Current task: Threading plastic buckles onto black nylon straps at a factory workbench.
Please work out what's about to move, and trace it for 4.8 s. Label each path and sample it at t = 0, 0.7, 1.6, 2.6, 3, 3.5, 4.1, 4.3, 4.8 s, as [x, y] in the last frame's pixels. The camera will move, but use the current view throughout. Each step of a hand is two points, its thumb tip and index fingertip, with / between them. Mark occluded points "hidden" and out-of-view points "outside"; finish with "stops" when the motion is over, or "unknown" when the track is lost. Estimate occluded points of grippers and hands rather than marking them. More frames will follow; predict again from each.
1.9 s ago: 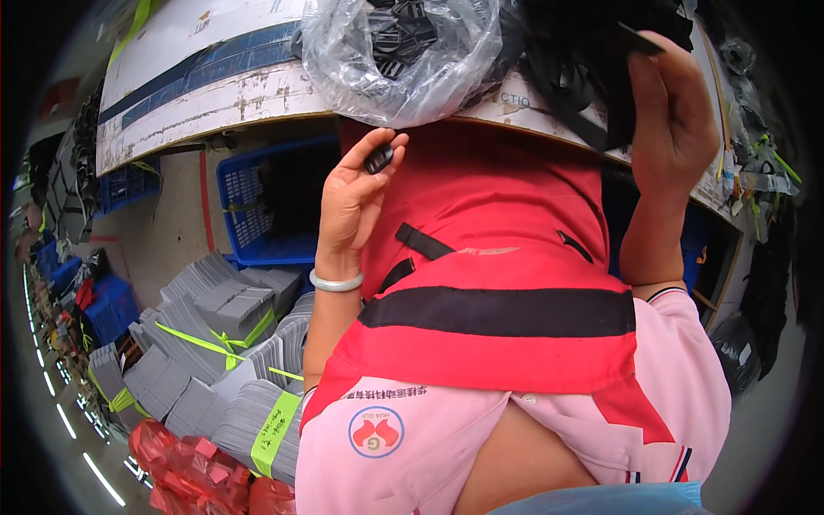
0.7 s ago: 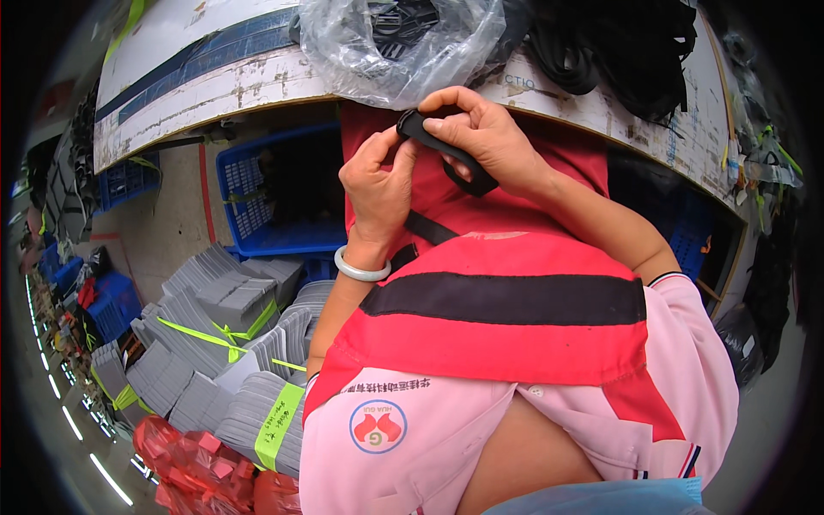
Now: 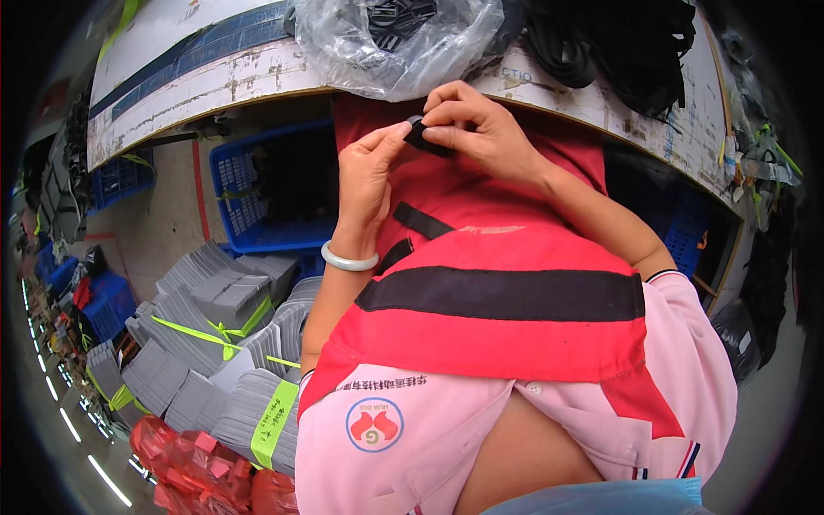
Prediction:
handful of black plastic buckles: hidden hidden hidden hidden outside outside [410, 96] [434, 115] [437, 135]
black plastic buckle: hidden hidden hidden hidden hidden hidden [489, 48] [478, 80] [453, 88]
left hand: [400, 128]/[410, 118] [414, 133]/[412, 121] outside outside outside outside [395, 47]/[431, 46] [466, 98]/[464, 85] [444, 91]/[455, 96]
right hand: [429, 136]/[425, 123] [430, 120]/[439, 130] [426, 145]/[427, 146] [445, 145]/[443, 145] [448, 147]/[444, 145] [449, 148]/[446, 146] [497, 55]/[472, 55] [504, 71]/[477, 79] [559, 68]/[558, 61]

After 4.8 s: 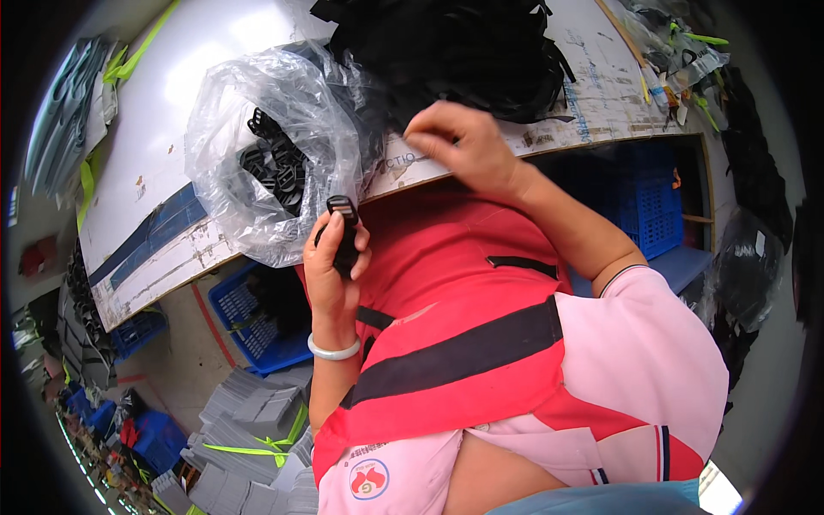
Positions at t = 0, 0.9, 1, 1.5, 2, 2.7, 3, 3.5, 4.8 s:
handful of black plastic buckles: [345, 255] [389, 238] [388, 238] [372, 223] [350, 238] [313, 264] [324, 261] [292, 268] [323, 287]
black plastic buckle: [341, 210] [385, 199] [387, 202] [338, 227] [279, 262] [304, 217] [317, 219] [307, 229] hidden
black nylon strap: hidden hidden hidden hidden [351, 258] [372, 241] [372, 227] [274, 229] hidden
left hand: [334, 217]/[346, 214] [379, 204]/[393, 208] [377, 202]/[390, 207] [362, 198]/[373, 200] [283, 271]/[290, 259] [324, 235]/[312, 227] [334, 236]/[322, 223] [302, 237]/[307, 228] [344, 278]/[309, 233]
right hand: [417, 140]/[416, 133] [470, 59]/[467, 52] [479, 54]/[478, 45] outside [290, 252]/[305, 256] [314, 215]/[321, 225] [323, 206]/[326, 215] [327, 229]/[327, 224] [325, 274]/[319, 268]

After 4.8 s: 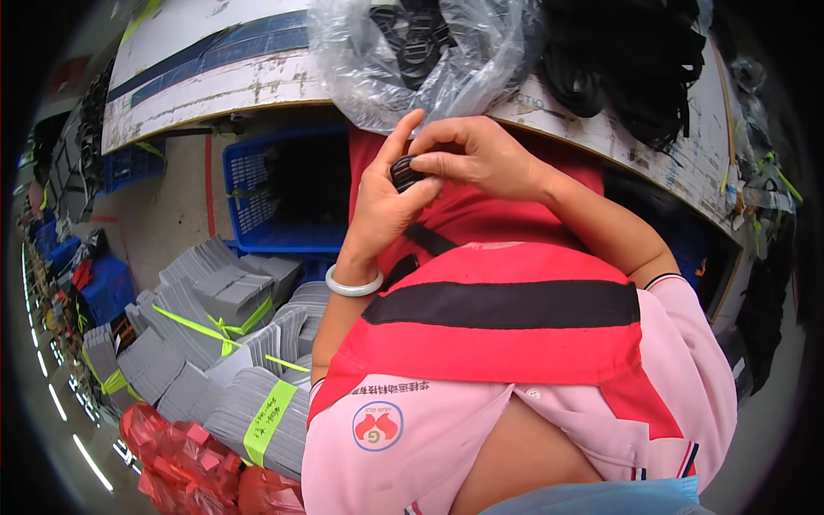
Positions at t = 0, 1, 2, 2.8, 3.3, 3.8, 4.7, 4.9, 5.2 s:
handful of black plastic buckles: [404, 178] [447, 174] [428, 152] [417, 160] [238, 235] [418, 201] [445, 194] [443, 196] [435, 153]
black plastic buckle: [407, 167] [463, 123] [462, 129] [342, 148] [280, 165] hidden hidden hidden hidden
black nylon strap: hidden hidden [516, 169] [474, 161] [321, 191] hidden hidden hidden hidden
black plastic buckle: hidden hidden hidden hidden hidden [432, 180] [465, 154] [467, 157] [471, 127]
left hand: [435, 179]/[417, 117] [460, 136]/[466, 127] [459, 140]/[459, 123] [455, 143]/[455, 126] [251, 211]/[241, 192] [410, 139]/[454, 151] [465, 157]/[469, 154] [466, 162]/[468, 163] [470, 144]/[469, 138]
right hand: [420, 165]/[412, 156] [599, 81]/[598, 70] [485, 111]/[472, 115] [484, 114]/[477, 120] [466, 134]/[465, 142] [451, 183]/[452, 183] [618, 70]/[622, 57] [611, 64]/[616, 58] [503, 149]/[504, 163]

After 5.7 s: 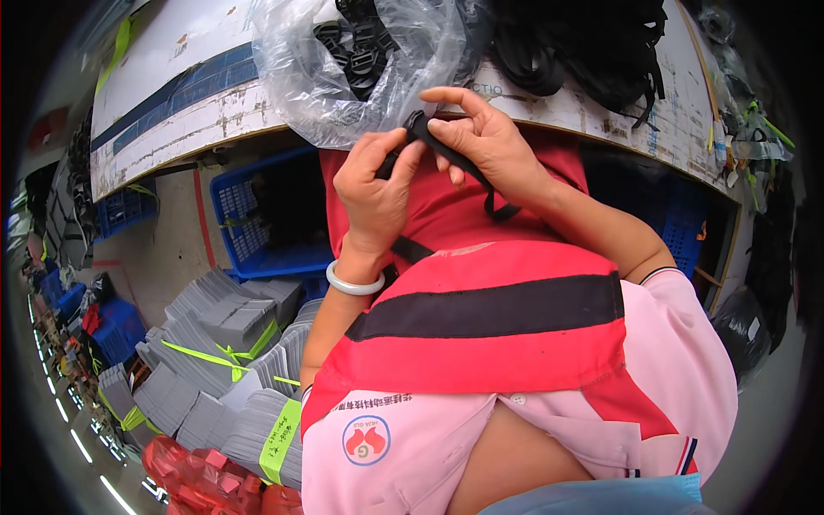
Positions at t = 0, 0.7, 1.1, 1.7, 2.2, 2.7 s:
handful of black plastic buckles: [386, 166] [397, 177] [394, 178] [377, 181] [241, 272] [399, 215]
black plastic buckle: [416, 124] [409, 135] [411, 139] [419, 155] hidden hidden
black nylon strap: [466, 164] [443, 152] [427, 157] [424, 172] [296, 184] hidden
left hand: [416, 147]/[408, 134] [404, 140]/[409, 133] [404, 145]/[407, 139] [410, 163]/[411, 152] [216, 246]/[218, 229] [396, 182]/[404, 169]
right hand: [439, 123]/[424, 114] [448, 143]/[444, 137] [437, 162]/[450, 169] [428, 149]/[430, 161] [414, 158]/[420, 167] [421, 181]/[424, 185]

